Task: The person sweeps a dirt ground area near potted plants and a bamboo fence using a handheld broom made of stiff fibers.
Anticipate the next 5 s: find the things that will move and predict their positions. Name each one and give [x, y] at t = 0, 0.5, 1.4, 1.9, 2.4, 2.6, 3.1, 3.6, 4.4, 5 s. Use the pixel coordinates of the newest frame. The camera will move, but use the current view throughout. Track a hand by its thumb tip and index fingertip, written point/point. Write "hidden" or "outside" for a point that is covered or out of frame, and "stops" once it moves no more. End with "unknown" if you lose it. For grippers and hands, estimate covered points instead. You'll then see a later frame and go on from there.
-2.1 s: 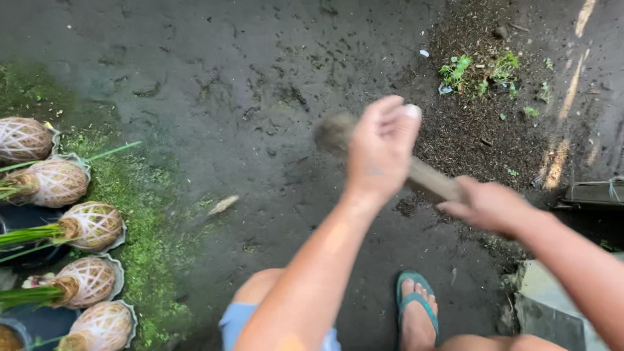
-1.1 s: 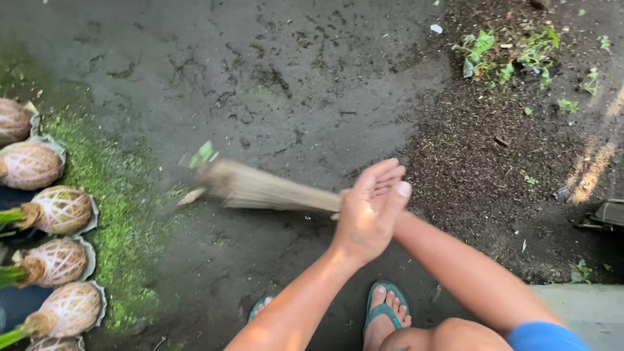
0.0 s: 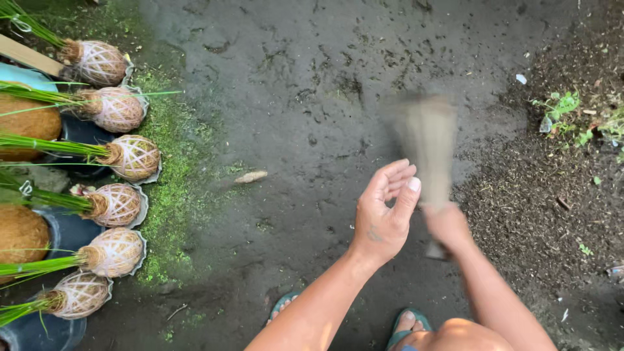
handheld stiff-fiber broom: [433, 171] [278, 180] [447, 103] [410, 229] [458, 232] [434, 254] [453, 209] [595, 181] [622, 210] [549, 215]
left hand: [416, 183]/[406, 162] [399, 182]/[393, 165] [401, 189]/[391, 181] [412, 198]/[408, 189] [412, 182]/[410, 174] [407, 181]/[404, 173] [418, 190]/[409, 181] [390, 183]/[383, 174] [371, 171]/[369, 163] [364, 155]/[360, 145]
right hand: [417, 207]/[425, 212] [335, 212]/[337, 204] [455, 152]/[471, 152] [459, 251]/[470, 242] [498, 295]/[513, 284] [480, 299]/[497, 291] [477, 267]/[497, 266] [575, 241]/[604, 239] outside [540, 267]/[565, 277]

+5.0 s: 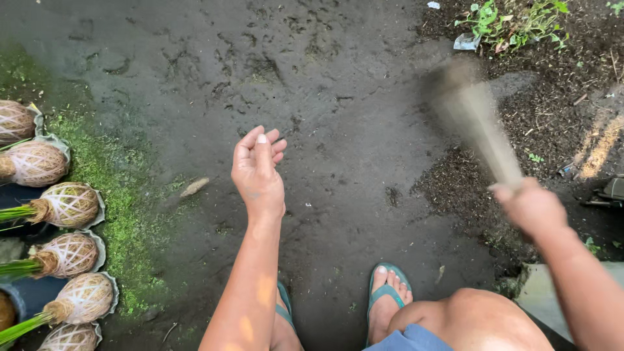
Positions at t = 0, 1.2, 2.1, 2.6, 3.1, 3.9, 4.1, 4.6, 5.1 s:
handheld stiff-fiber broom: [487, 141] [358, 103] [462, 25] [375, 3] [575, 1] outside outside outside outside
left hand: [261, 140]/[262, 130] outside outside outside outside outside outside outside outside
right hand: [487, 195]/[515, 197] [395, 150]/[412, 139] [488, 79]/[516, 80] [406, 44]/[424, 39] [539, 44]/[566, 66] [559, 15]/[567, 40] [488, 17]/[508, 22] outside/[484, 3] outside

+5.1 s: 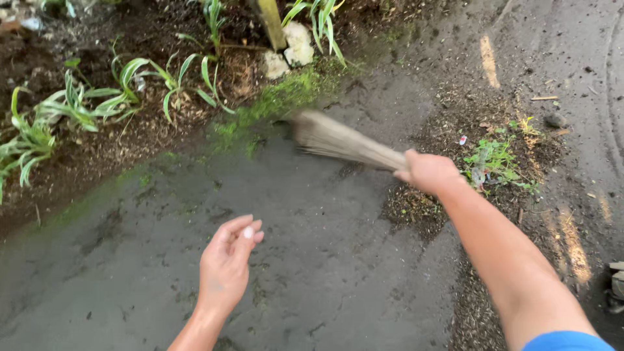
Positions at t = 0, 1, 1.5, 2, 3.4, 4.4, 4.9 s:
handheld stiff-fiber broom: [358, 147] [428, 130] [476, 143] [502, 117] outside outside [567, 193]
left hand: [245, 232]/[248, 221] [251, 237]/[255, 228] [260, 237]/[265, 226] [255, 246]/[259, 233] [527, 312]/[510, 293] [427, 193]/[425, 193] [452, 62]/[449, 72]
right hand: [403, 172]/[421, 161] [445, 183]/[460, 178] [486, 198]/[509, 191] [488, 155]/[508, 161] outside outside [523, 171]/[521, 189]

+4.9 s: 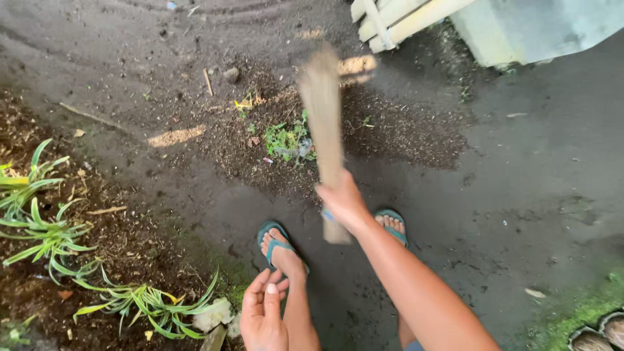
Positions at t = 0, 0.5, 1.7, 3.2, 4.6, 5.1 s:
handheld stiff-fiber broom: [327, 141] [368, 184] [405, 166] [440, 208] [235, 147] [268, 193]
left hand: [271, 287]/[268, 273] [277, 287]/[276, 273] [266, 275]/[266, 262] [244, 271]/[243, 255] [179, 276]/[181, 258] [161, 295]/[161, 277]
right hand: [321, 188]/[328, 174] [342, 211]/[347, 209] [386, 209]/[400, 204] [399, 220]/[401, 221] [224, 192]/[240, 179] [243, 208]/[248, 209]

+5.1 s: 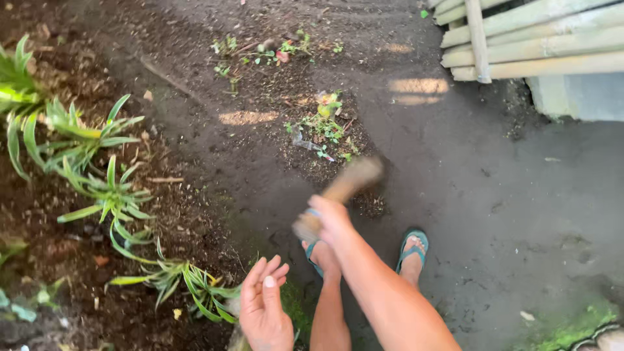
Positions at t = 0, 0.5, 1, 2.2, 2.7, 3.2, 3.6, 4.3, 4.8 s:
handheld stiff-fiber broom: [339, 192] [369, 215] [282, 166] [362, 139] [385, 173] [370, 196] [341, 21] outside [238, 151]
left hand: [269, 278]/[263, 260] [266, 276]/[260, 257] [262, 281]/[257, 265] [232, 323]/[221, 296] outside [378, 311]/[366, 302] [381, 298]/[369, 290] [378, 269]/[365, 262] [380, 265]/[368, 258]
right hand: [313, 203]/[315, 204] [347, 243]/[353, 241] [262, 195]/[266, 195] [391, 184]/[385, 171] [450, 171]/[446, 140] [398, 172]/[394, 153] [399, 22]/outside [321, 8]/outside [272, 122]/[264, 88]

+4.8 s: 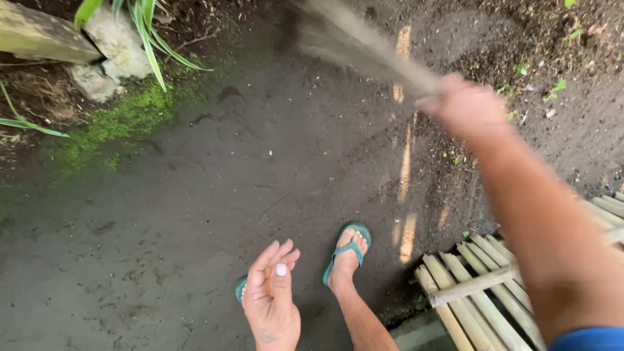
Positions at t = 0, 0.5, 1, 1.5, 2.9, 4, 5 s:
handheld stiff-fiber broom: [380, 59] [341, 186] [566, 125] [210, 206] [347, 231] [412, 148] [423, 52]
left hand: [282, 269]/[278, 248] [269, 277]/[264, 255] [267, 292]/[264, 268] [258, 313]/[254, 290] [259, 302]/[256, 278] [277, 279]/[273, 255] [406, 79]/[399, 61]
right hand: [425, 110]/[459, 101] [389, 220]/[411, 208] [532, 159]/[566, 170] [269, 220]/[280, 207] [399, 259]/[415, 246] [458, 188]/[479, 185] [471, 93]/[488, 81]

